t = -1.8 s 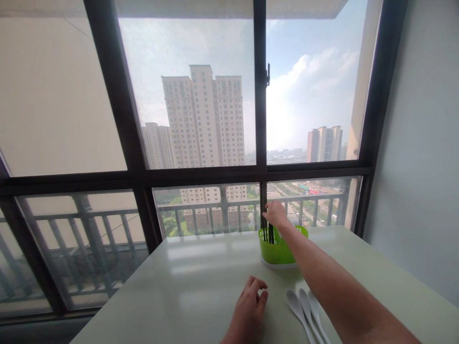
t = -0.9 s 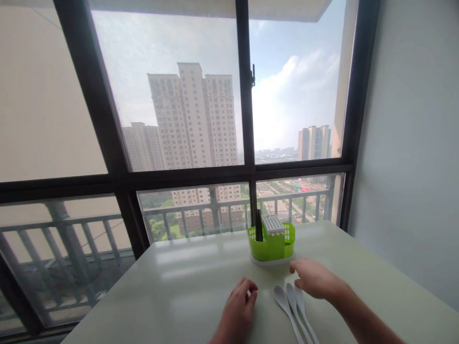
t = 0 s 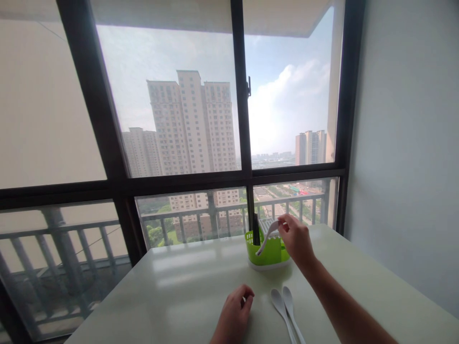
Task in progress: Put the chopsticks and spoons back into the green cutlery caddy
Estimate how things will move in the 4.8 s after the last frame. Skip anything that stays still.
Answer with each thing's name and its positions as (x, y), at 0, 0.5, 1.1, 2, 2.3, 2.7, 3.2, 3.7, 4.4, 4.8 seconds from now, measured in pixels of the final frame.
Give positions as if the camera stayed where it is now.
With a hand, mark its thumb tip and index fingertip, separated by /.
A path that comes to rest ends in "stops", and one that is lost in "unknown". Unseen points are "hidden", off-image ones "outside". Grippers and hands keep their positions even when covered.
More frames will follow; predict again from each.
white soup spoon: (268, 235) (257, 239) (257, 244) stops
white soup spoon: (290, 310) (290, 310) (289, 309) (260, 227) (257, 241) stops
white soup spoon: (283, 312) (283, 312) (283, 312) (283, 312) (283, 312) (283, 312) (281, 314) (256, 222) (255, 240) (255, 241)
right hand: (279, 224)/(277, 224) (262, 238)/(257, 242) (285, 280)/(277, 274) (268, 229)/(264, 232) (260, 242)/(257, 245) (266, 247)/(262, 247) (278, 293)/(272, 294) (266, 222)/(263, 223) (259, 245)/(254, 244) (247, 306)/(246, 309)

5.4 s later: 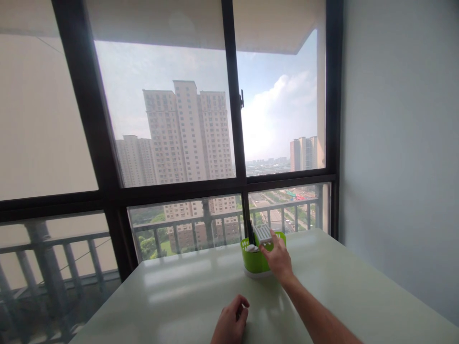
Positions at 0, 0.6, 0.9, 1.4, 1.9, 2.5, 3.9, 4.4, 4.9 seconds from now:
green cutlery caddy: (262, 254) (279, 243) (306, 235) (310, 233) (316, 232) stops
bunch of black chopsticks: (251, 234) (269, 225) (295, 219) (300, 217) stops
white soup spoon: (252, 249) (272, 239) (300, 229) (306, 228) stops
white soup spoon: (252, 248) (272, 238) (300, 229) (306, 227) stops
white soup spoon: (251, 247) (272, 237) (300, 228) (306, 226) stops
left hand: (244, 310)/(249, 310) (245, 312)/(249, 313) (246, 312)/(250, 313) (246, 310)/(249, 311) (251, 314)/(254, 301) (252, 312)/(253, 315) unknown
right hand: (265, 244)/(271, 228) (283, 236)/(288, 225) (309, 227)/(316, 218) (317, 226)/(324, 217) (251, 326)/(245, 319) (256, 324)/(250, 319) (259, 319)/(257, 322) (259, 319)/(257, 321) (258, 315)/(255, 315)

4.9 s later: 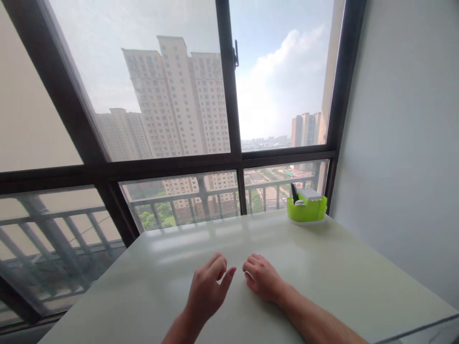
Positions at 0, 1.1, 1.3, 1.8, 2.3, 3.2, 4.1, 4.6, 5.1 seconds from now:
green cutlery caddy: (307, 207) (295, 214) (279, 225) (244, 264) (251, 262) stops
bunch of black chopsticks: (294, 193) (284, 197) (267, 206) (226, 238) (231, 237) (234, 239) (188, 216) (128, 314) (139, 315)
white soup spoon: (300, 204) (288, 208) (271, 220) (231, 262) (236, 262) (229, 264) stops
white soup spoon: (300, 203) (288, 208) (271, 219) (231, 261) (235, 260) (229, 262) stops
white soup spoon: (300, 202) (288, 207) (271, 218) (230, 259) (234, 258) (228, 261) stops
left hand: (232, 277)/(226, 291) (228, 279)/(224, 293) (228, 278)/(223, 292) (228, 277)/(221, 253) (219, 271)/(222, 254) (241, 236)/(241, 232) (186, 203)/(187, 204) (161, 281)/(155, 281) unknown
right hand: (248, 275)/(245, 276) (296, 198)/(308, 192) (281, 209)/(293, 199) (246, 244)/(256, 220) (276, 232)/(269, 228) (276, 234)/(268, 233) (279, 232)/(269, 234) stops

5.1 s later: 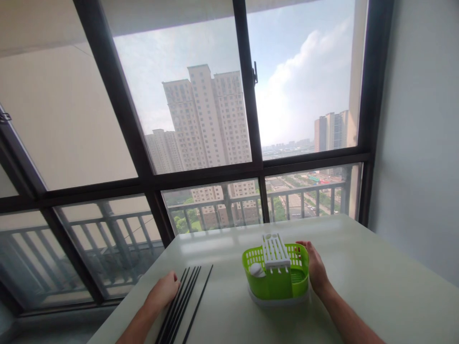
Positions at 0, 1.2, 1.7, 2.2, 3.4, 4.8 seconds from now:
green cutlery caddy: (277, 273) (277, 273) (277, 273) (277, 273) (257, 248) (185, 233)
white soup spoon: (256, 271) (231, 247) (148, 316) (152, 308) (154, 293) (154, 293)
white soup spoon: (255, 269) (232, 246) (151, 315) (158, 308) (160, 293) (160, 293)
white soup spoon: (255, 269) (232, 244) (155, 314) (164, 304) (166, 292) (166, 292)
right hand: (308, 242)/(297, 244) (300, 245)/(294, 245) (300, 246)/(294, 246) (300, 246)/(294, 246) (290, 251)/(285, 244) (282, 272)/(289, 281)

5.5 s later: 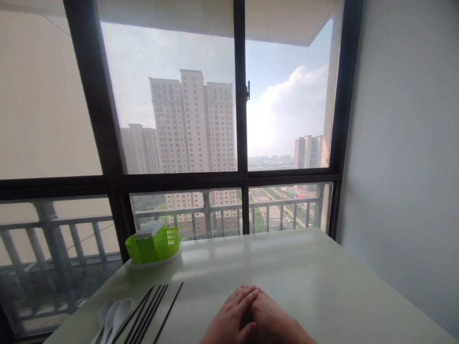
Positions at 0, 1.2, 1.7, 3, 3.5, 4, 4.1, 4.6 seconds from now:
bunch of black chopsticks: (148, 314) (148, 314) (148, 314) (152, 308) (173, 312) (214, 307) (225, 306) (268, 312)
white soup spoon: (109, 322) (109, 322) (109, 322) (109, 322) (114, 331) stops
white soup spoon: (118, 320) (118, 320) (118, 320) (118, 320) (128, 321) (136, 319) stops
left hand: (256, 330)/(258, 292) (258, 330)/(258, 293) (257, 330)/(258, 293) (159, 321)/(138, 321) (169, 316)/(175, 310) unknown
right hand: (239, 335)/(228, 306) (239, 335)/(227, 311) (239, 334)/(227, 312) (244, 320)/(239, 299) (245, 318)/(240, 299) (244, 317)/(242, 301) (246, 306)/(246, 299) (269, 293)/(272, 287)

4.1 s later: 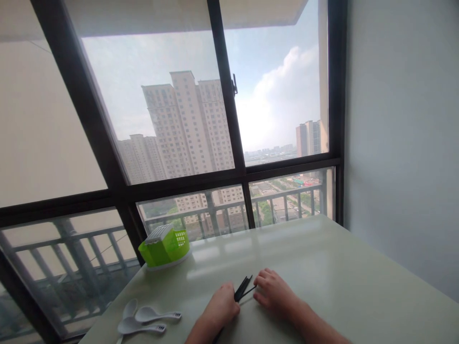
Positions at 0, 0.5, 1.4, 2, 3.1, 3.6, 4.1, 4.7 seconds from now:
bunch of black chopsticks: (237, 297) (278, 300) (319, 294) (329, 306) stops
white soup spoon: (127, 316) (127, 316) (127, 316) (179, 296) (275, 296) (280, 299) (282, 302) (283, 308)
white soup spoon: (138, 327) (138, 327) (138, 327) (195, 326) (284, 290) (288, 291) (290, 296) (292, 305)
white soup spoon: (155, 315) (155, 315) (143, 317) (200, 312) (291, 299) (294, 296) (299, 292) (301, 303)
left hand: (231, 306)/(236, 297) (283, 312)/(279, 288) (173, 309)/(170, 296) (194, 303)/(191, 291) (304, 335)/(288, 295) outside/(296, 305) outside/(304, 314) (232, 279)/(234, 260)
right hand: (256, 295)/(256, 289) (278, 282)/(281, 276) (323, 298)/(320, 294) (281, 340)/(276, 339) (302, 314)/(295, 320) (302, 310)/(295, 309) (304, 303)/(298, 308) (330, 292)/(330, 292)

